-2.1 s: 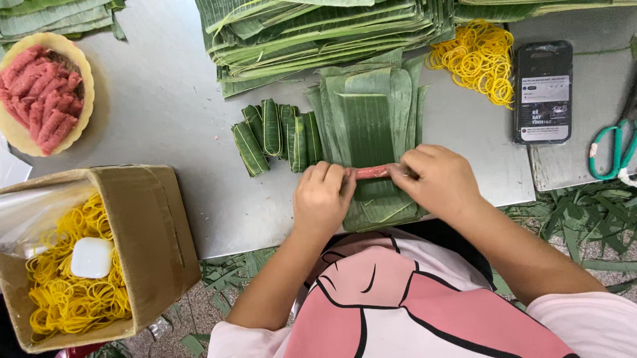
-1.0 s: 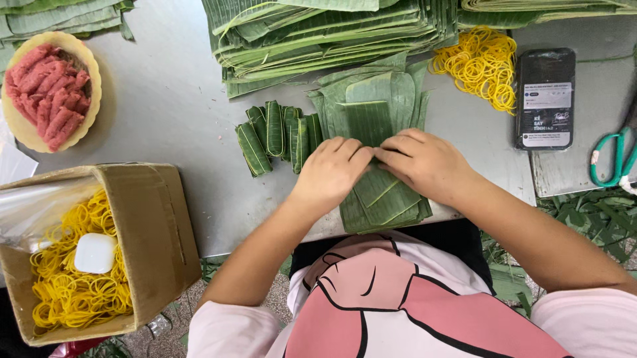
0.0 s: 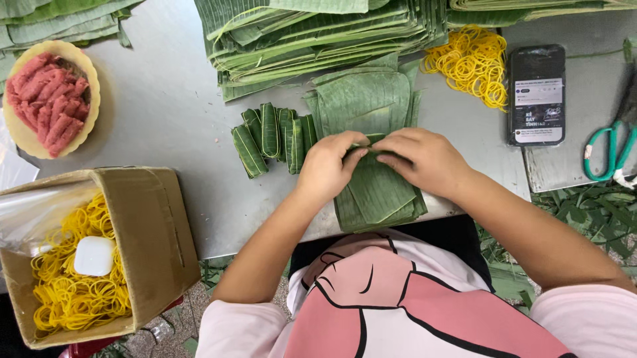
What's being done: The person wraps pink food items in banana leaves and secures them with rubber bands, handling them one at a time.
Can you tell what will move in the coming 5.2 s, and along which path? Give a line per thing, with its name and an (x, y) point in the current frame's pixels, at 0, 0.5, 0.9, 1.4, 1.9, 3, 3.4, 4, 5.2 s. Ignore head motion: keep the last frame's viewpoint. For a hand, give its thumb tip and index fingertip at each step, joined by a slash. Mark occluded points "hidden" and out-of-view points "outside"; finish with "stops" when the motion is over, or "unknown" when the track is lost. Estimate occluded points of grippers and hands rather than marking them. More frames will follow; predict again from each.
banana leaf outer wrapper: (368, 129) (368, 126) (366, 117) (362, 100) (355, 87) (392, 169) (382, 184) (381, 201) (401, 180)
left hand: (365, 153)/(364, 144) (365, 157)/(362, 145) (361, 158)/(359, 139) (354, 128)/(352, 115) (344, 105)/(344, 83) (375, 205)/(369, 122) (378, 198)/(382, 140) (381, 193)/(409, 177) (402, 218)/(383, 145)
right hand: (382, 167)/(378, 154) (379, 158)/(376, 142) (375, 155)/(371, 135) (369, 134)/(364, 114) (368, 104)/(361, 78) (393, 207)/(392, 138) (386, 204)/(369, 160) (378, 205)/(377, 180) (475, 93)/(483, 90)

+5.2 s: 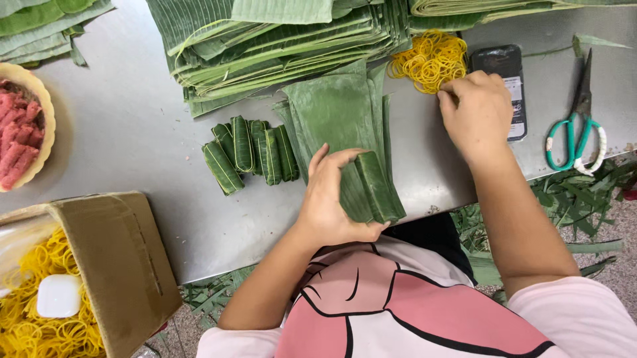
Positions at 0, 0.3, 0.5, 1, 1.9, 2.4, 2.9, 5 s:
banana leaf outer wrapper: (378, 186) (372, 175) (360, 178) (344, 164) (338, 177) (330, 229) (291, 191) (233, 182)
yellow rubber band: hidden (406, 126) (381, 167) (340, 163) (336, 181) (327, 227) (289, 193) hidden
left hand: (383, 222)/(358, 153) (376, 210)/(356, 137) (352, 219)/(364, 144) (348, 200)/(330, 131) (367, 206)/(318, 138) (322, 268)/(331, 189) (319, 227)/(280, 153) (3, 188)/outside
right hand: (441, 94)/(448, 91) (425, 133)/(425, 126) (393, 163)/(385, 162) (362, 206)/(370, 202) (369, 209)/(345, 178) (368, 184)/(335, 189) (331, 214)/(335, 209) unknown

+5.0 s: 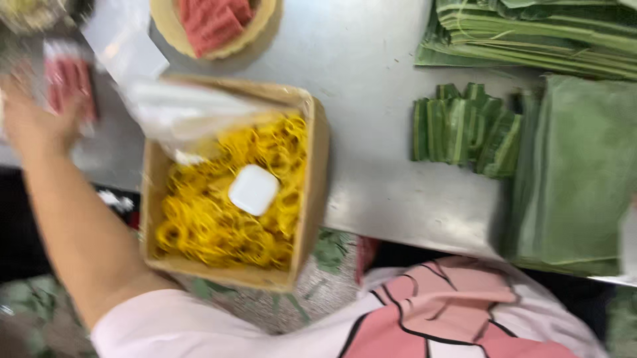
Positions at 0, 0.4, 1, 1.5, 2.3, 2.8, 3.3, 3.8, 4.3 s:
bunch of plastic-wrapped pink sticks: (70, 85) (68, 142) (21, 284) (242, 151) (243, 175) (259, 166) stops
long banana leaf: hidden hidden hidden outside (430, 26) (347, 94) (341, 125) (308, 58) (535, 142)
thin torn leaf strip: hidden hidden hidden hidden hidden hidden (487, 208) (472, 279) hidden
left hand: (85, 105)/(13, 73) (103, 173)/(53, 162) (86, 324)/(79, 282) (246, 192)/(217, 158) (295, 171)/(259, 133) (373, 102)/(403, 93) (353, 96)/(360, 88) (321, 84)/(326, 74) (453, 178)/(462, 172)

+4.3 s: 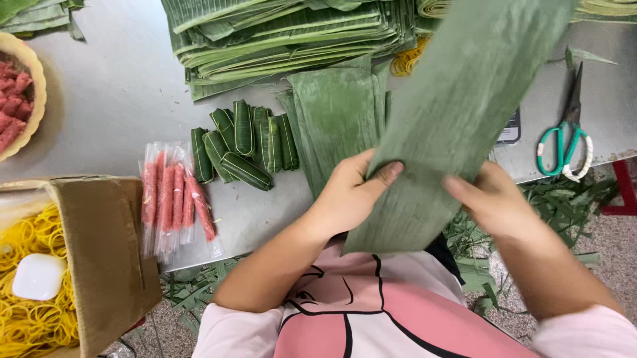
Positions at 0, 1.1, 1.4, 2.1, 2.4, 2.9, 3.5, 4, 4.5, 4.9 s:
pink food stick in plastic: (202, 207) (202, 207) (202, 207) (217, 194) (259, 208) (359, 174) (368, 180) (356, 170) (344, 161) (336, 155)
long banana leaf: (458, 114) (380, 209) (367, 243) (357, 138) (354, 141) (356, 141) (359, 142) (352, 139) (346, 125) (353, 138)
banana leaf outer wrapper: (338, 129) (338, 129) (338, 129) (338, 129) (338, 129) (338, 129) (338, 129) (338, 129) (338, 129) (362, 147)
left hand: (393, 164)/(401, 156) (338, 157)/(362, 162) (384, 211)/(392, 194) (225, 200)/(206, 201) (277, 207)/(273, 183) (326, 173)/(336, 173) (361, 207)/(359, 180) (358, 185)/(354, 169) (346, 152)/(344, 140) (345, 214)/(357, 198)
right hand: (451, 180)/(435, 159) (399, 217)/(371, 204) (379, 202)/(384, 174) (364, 192)/(349, 179) (362, 203)/(348, 176) (390, 172)/(384, 183) (383, 203)/(377, 177) (377, 181)/(373, 163) (375, 151)/(360, 135) (370, 161)/(358, 142)

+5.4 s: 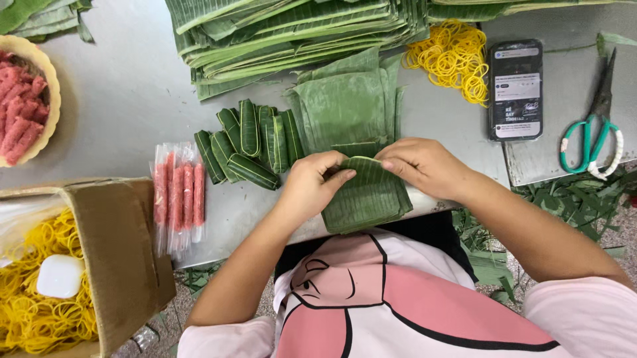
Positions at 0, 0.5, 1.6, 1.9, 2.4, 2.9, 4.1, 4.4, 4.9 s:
banana leaf outer wrapper: (348, 134) (351, 122) (357, 115) (357, 111) (363, 105) (369, 109) (379, 176) (401, 189) (395, 187)
left hand: (352, 177)/(344, 172) (362, 163)/(352, 154) (355, 143)/(349, 133) (349, 143)/(349, 122) (349, 127)/(350, 112) (350, 132)/(352, 113) (370, 190)/(365, 163) (372, 227)/(361, 157) (381, 227)/(372, 166)
right hand: (381, 171)/(375, 166) (376, 184)/(375, 162) (368, 149)/(364, 132) (366, 141)/(361, 119) (497, 91)/(529, 63) (387, 147)/(379, 124) (379, 228)/(363, 176) (383, 229)/(380, 163) (380, 242)/(371, 192)

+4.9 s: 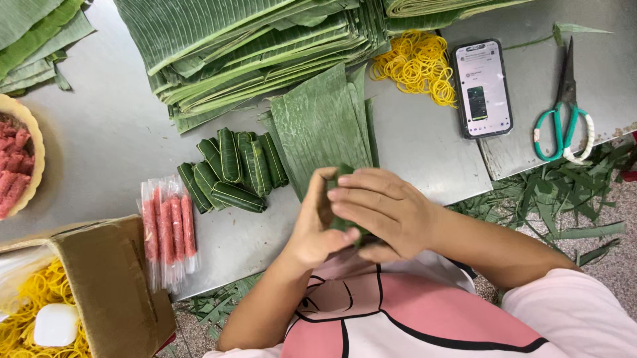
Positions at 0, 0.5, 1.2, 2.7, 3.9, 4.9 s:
banana leaf outer wrapper: (348, 204) (357, 214) (368, 227) (368, 208) (330, 192) (273, 170)
yellow rubber band: hidden hidden hidden hidden (345, 183) (326, 200)
left hand: (360, 237)/(347, 176) (353, 234)/(365, 187) (362, 257)/(361, 194) (376, 244)/(354, 175) (337, 228)/(325, 154) (303, 207)/(287, 159)
right hand: (359, 252)/(342, 204) (342, 238)/(331, 229) (368, 197)/(355, 196) (449, 79)/(449, 65) (355, 183)/(351, 170) (387, 251)/(365, 236)

